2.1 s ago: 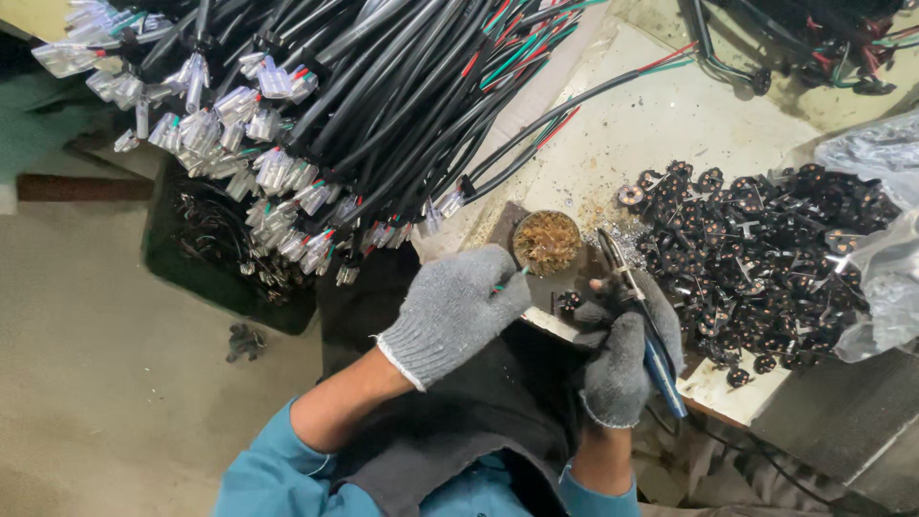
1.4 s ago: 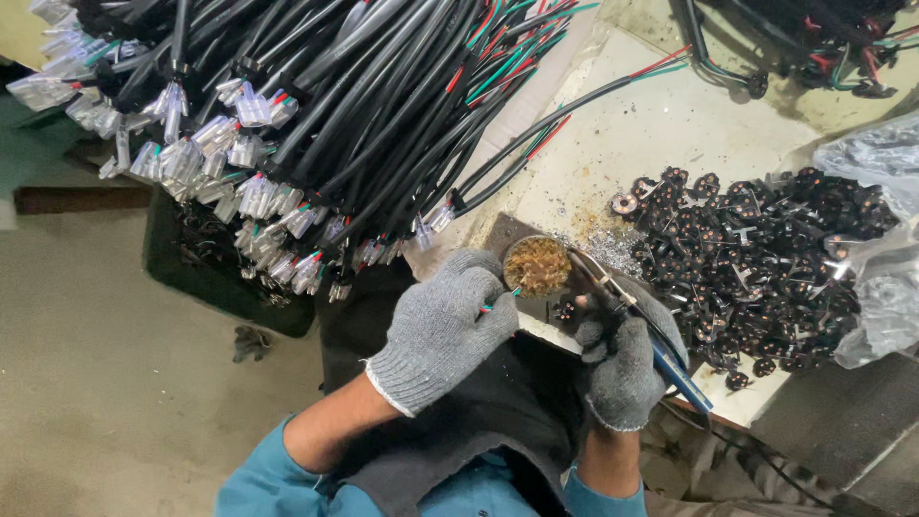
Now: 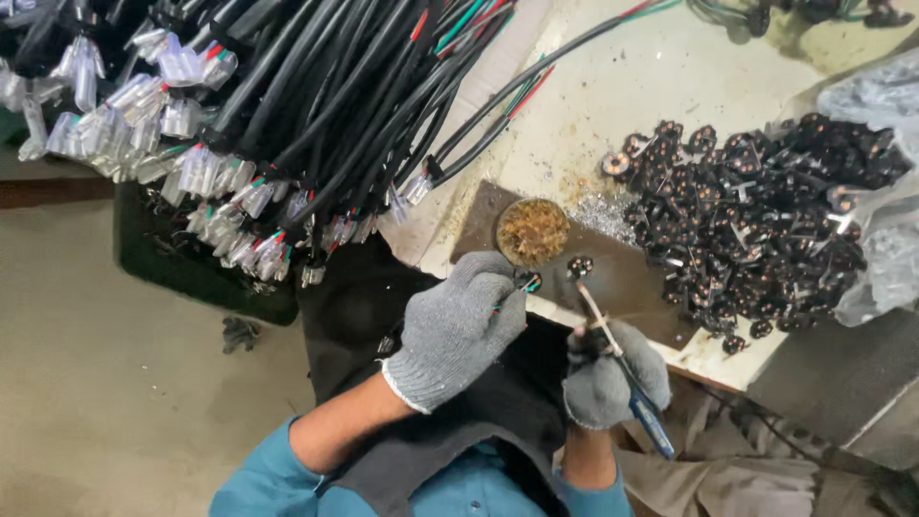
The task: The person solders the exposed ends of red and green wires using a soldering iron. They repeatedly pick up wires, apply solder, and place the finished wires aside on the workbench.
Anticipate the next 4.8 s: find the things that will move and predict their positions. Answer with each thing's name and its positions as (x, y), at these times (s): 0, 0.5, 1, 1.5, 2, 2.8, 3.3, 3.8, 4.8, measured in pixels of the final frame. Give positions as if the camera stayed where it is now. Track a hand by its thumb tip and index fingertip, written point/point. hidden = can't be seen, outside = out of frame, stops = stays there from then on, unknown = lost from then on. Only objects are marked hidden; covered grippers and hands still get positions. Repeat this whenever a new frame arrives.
blue-handled soldering iron: (627, 376) (596, 382) (594, 381) (590, 378) (615, 368) (586, 380) (596, 373) (647, 351) (730, 409)
black cable with red and green wires: (503, 302) (504, 303) (507, 307) (508, 302) (513, 301) (510, 303) (509, 302) (514, 291) (475, 275)
small round black connector: (530, 280) (527, 283) (528, 287) (528, 283) (530, 283) (529, 284) (530, 284) (531, 276) (495, 254)
left hand: (525, 298)/(509, 288) (527, 306)/(511, 292) (527, 304)/(511, 294) (530, 305)/(511, 298) (530, 303)/(508, 301) (534, 306)/(508, 304) (530, 307)/(505, 302) (531, 294)/(509, 290) (496, 278)/(476, 273)
right hand: (608, 338)/(607, 314) (577, 359)/(581, 338) (574, 354)/(576, 342) (576, 358)/(582, 338) (584, 347)/(592, 335) (572, 361)/(578, 341) (572, 349)/(569, 332) (641, 333)/(625, 313) (664, 360)/(692, 369)

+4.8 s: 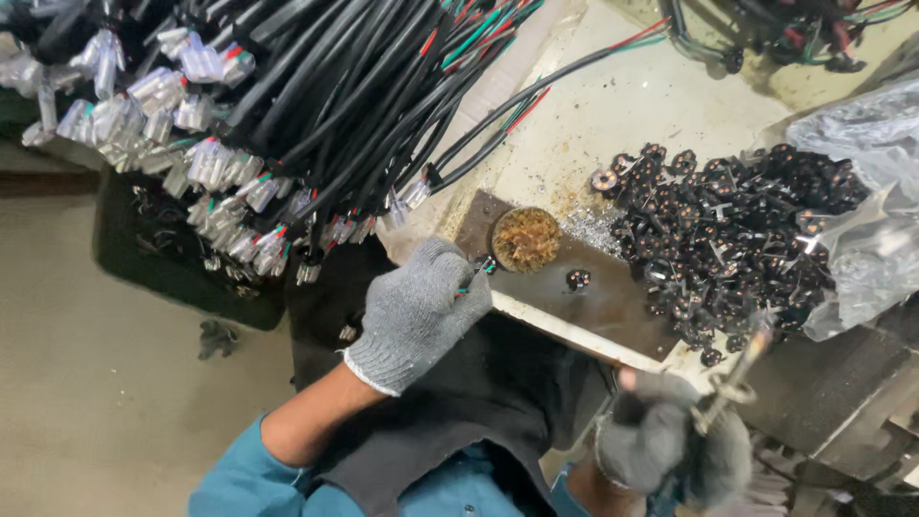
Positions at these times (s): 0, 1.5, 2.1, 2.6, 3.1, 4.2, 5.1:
blue-handled soldering iron: (707, 419) (633, 344) (589, 356) (547, 336) (551, 343) (568, 390) (591, 387)
black cable with red and green wires: (467, 284) (494, 310) (472, 321) (497, 302) stops
small round black connector: (487, 264) (513, 310) (505, 317) (515, 304) (507, 293) stops
left hand: (487, 287)/(467, 282) (501, 314)/(494, 307) (495, 318)/(483, 316) (494, 309)/(498, 296) (506, 316)/(493, 301) (510, 324)/(492, 312) (507, 317)/(493, 312)
right hand: (646, 372)/(672, 381) (576, 316)/(631, 317) (525, 341)/(566, 336) (505, 312)/(531, 304) (513, 315)/(530, 309) (537, 370)/(544, 356) (573, 372)/(565, 349)

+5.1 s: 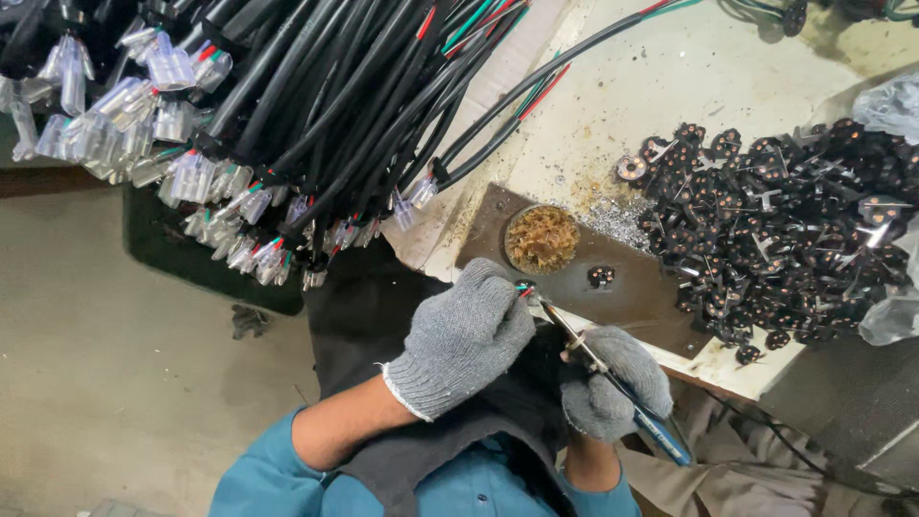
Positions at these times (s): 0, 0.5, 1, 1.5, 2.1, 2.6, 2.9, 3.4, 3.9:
blue-handled soldering iron: (615, 382) (589, 384) (609, 375) (621, 373) (661, 345) (633, 320) (644, 292) (641, 313) (610, 346)
black cable with red and green wires: (511, 299) (512, 298) (513, 293) (512, 291) (513, 292) (483, 288) stops
small round black connector: (526, 289) (525, 287) (526, 284) (526, 281) (530, 281) (505, 275) stops
left hand: (525, 310)/(510, 305) (529, 307)/(507, 301) (527, 304)/(507, 298) (526, 301)/(506, 297) (528, 295)/(510, 290) (503, 287)/(484, 287) (503, 281)/(484, 279) (503, 280)/(484, 275) (503, 287)/(483, 283)
right hand: (595, 367)/(588, 341) (572, 357)/(573, 340) (585, 358)/(580, 335) (601, 363)/(594, 329) (625, 327)/(669, 307) (596, 276)/(637, 264) (627, 259)/(652, 248) (620, 286)/(651, 287) (584, 308)/(593, 304)

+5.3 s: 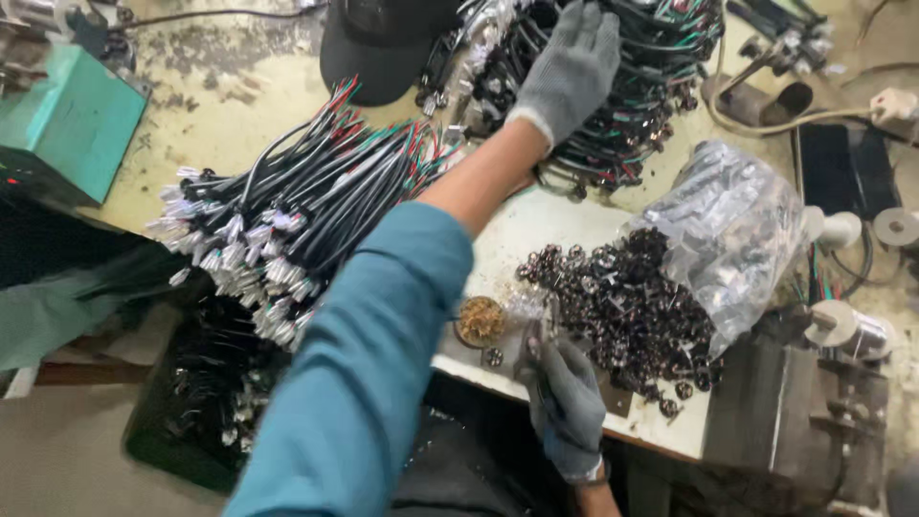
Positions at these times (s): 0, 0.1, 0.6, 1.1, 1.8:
blue-handled soldering iron: (549, 373) (577, 398) (570, 402) (561, 427) (561, 434)
black cable with red and green wires: hidden hidden (446, 239) (492, 424) (466, 430)
left hand: (634, 47)/outside (560, 153)/(583, 119) (449, 250)/(445, 241) (484, 459)/(490, 447) (490, 441)/(489, 439)
right hand: (536, 369)/(546, 346) (560, 378)/(569, 357) (574, 394)/(589, 370) (539, 421)/(558, 400) (524, 439)/(558, 408)

